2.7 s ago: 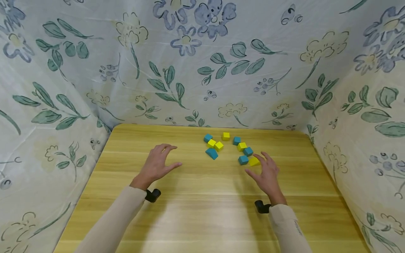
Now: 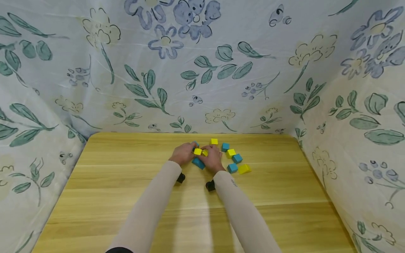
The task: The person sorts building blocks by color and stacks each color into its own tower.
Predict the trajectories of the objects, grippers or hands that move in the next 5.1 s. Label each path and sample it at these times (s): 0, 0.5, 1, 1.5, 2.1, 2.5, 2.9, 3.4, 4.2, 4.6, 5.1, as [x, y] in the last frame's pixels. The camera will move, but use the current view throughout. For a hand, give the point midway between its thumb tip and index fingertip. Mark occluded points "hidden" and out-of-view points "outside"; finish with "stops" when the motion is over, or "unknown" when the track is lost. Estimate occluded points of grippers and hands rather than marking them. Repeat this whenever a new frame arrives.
yellow cube: [197, 152] [196, 153] [191, 153] [179, 163] [164, 183] [159, 190] stops
left hand: [200, 152] [198, 154] [193, 155] [182, 162] [167, 182] [161, 188] stops
right hand: [202, 153] [200, 154] [196, 153] [185, 162] [170, 183] [164, 189] [163, 189] [163, 189] [172, 188] [204, 171] [213, 158]

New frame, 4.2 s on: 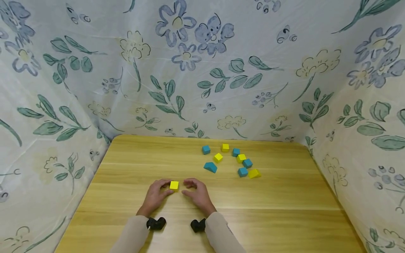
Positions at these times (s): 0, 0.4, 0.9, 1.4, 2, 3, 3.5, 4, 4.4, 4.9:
yellow cube: [218, 157] [218, 157] [218, 157] [218, 157] [219, 157] [216, 171] [195, 181] [185, 184] [182, 185] [182, 186]
right hand: [186, 186] [216, 172] [224, 161] [222, 159] [222, 159] [219, 173] [199, 183] [188, 187] [186, 187] [185, 187]

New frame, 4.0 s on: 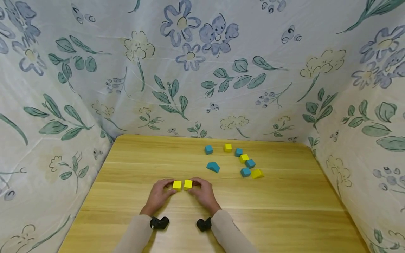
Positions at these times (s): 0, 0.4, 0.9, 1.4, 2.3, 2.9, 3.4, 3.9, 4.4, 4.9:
right hand: [191, 186] [189, 187] [188, 187] [188, 187] [194, 187] [234, 167] [248, 156] stops

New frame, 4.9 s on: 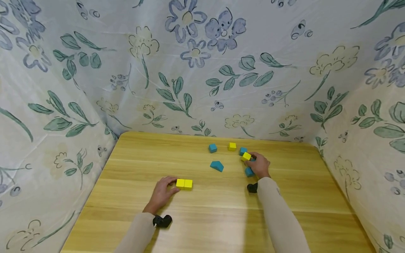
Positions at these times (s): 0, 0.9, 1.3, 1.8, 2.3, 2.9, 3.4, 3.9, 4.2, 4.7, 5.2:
yellow cube: [246, 157] [231, 163] [224, 165] [216, 165] [206, 168] [191, 173] [183, 178] [180, 180] stops
right hand: [251, 157] [236, 162] [227, 164] [220, 166] [210, 170] [194, 175] [187, 180] [183, 181] stops

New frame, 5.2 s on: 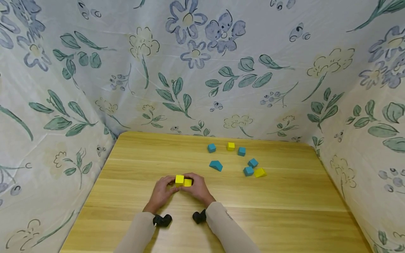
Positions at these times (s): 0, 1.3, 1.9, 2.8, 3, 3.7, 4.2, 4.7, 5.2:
yellow cube: [231, 146] [231, 146] [231, 145] [226, 152] [227, 154] [225, 162] [212, 169] [195, 176] [188, 180]
right hand: [183, 183] [235, 151] [235, 146] [231, 154] [231, 155] [229, 163] [216, 171] [200, 178] [192, 181]

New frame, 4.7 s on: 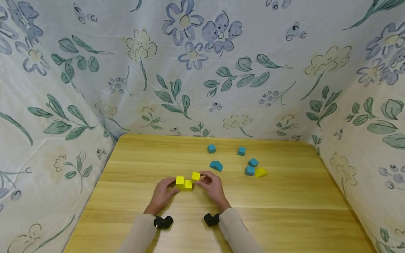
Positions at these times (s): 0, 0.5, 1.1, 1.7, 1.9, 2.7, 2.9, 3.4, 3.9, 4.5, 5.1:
yellow cube: [196, 176] [188, 181] stops
right hand: [200, 179] [193, 181] [192, 182] [195, 183] [207, 184] [271, 181] [273, 177] [267, 173] stops

